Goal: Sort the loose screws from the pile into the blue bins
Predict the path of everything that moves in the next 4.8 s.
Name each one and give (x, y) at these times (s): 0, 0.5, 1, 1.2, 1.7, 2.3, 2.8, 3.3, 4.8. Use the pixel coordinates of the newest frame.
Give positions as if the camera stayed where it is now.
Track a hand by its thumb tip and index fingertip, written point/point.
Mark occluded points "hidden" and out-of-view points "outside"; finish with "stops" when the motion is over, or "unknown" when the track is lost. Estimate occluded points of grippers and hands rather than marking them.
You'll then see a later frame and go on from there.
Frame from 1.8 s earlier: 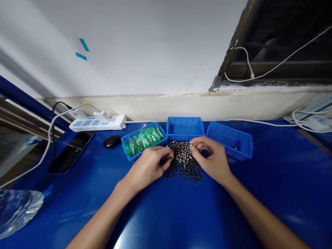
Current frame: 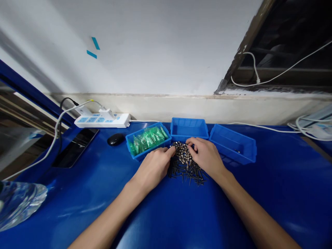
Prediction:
black screw: hidden hidden hidden hidden hidden (182, 159) (196, 129) stops
left hand: (165, 157)/(172, 159) (172, 156)/(174, 159) (173, 160)/(176, 159) (168, 161)/(173, 160) (168, 159)/(173, 159) (175, 160)/(179, 159) (167, 163)/(173, 160) (168, 157)/(173, 160) (175, 160)/(174, 168)
right hand: (190, 146)/(185, 146) (186, 151)/(181, 151) (185, 156)/(184, 152) (194, 146)/(193, 129) (190, 150)/(187, 145) (183, 162)/(179, 161) (197, 147)/(196, 133) (191, 152)/(188, 145) (194, 147)/(193, 138)

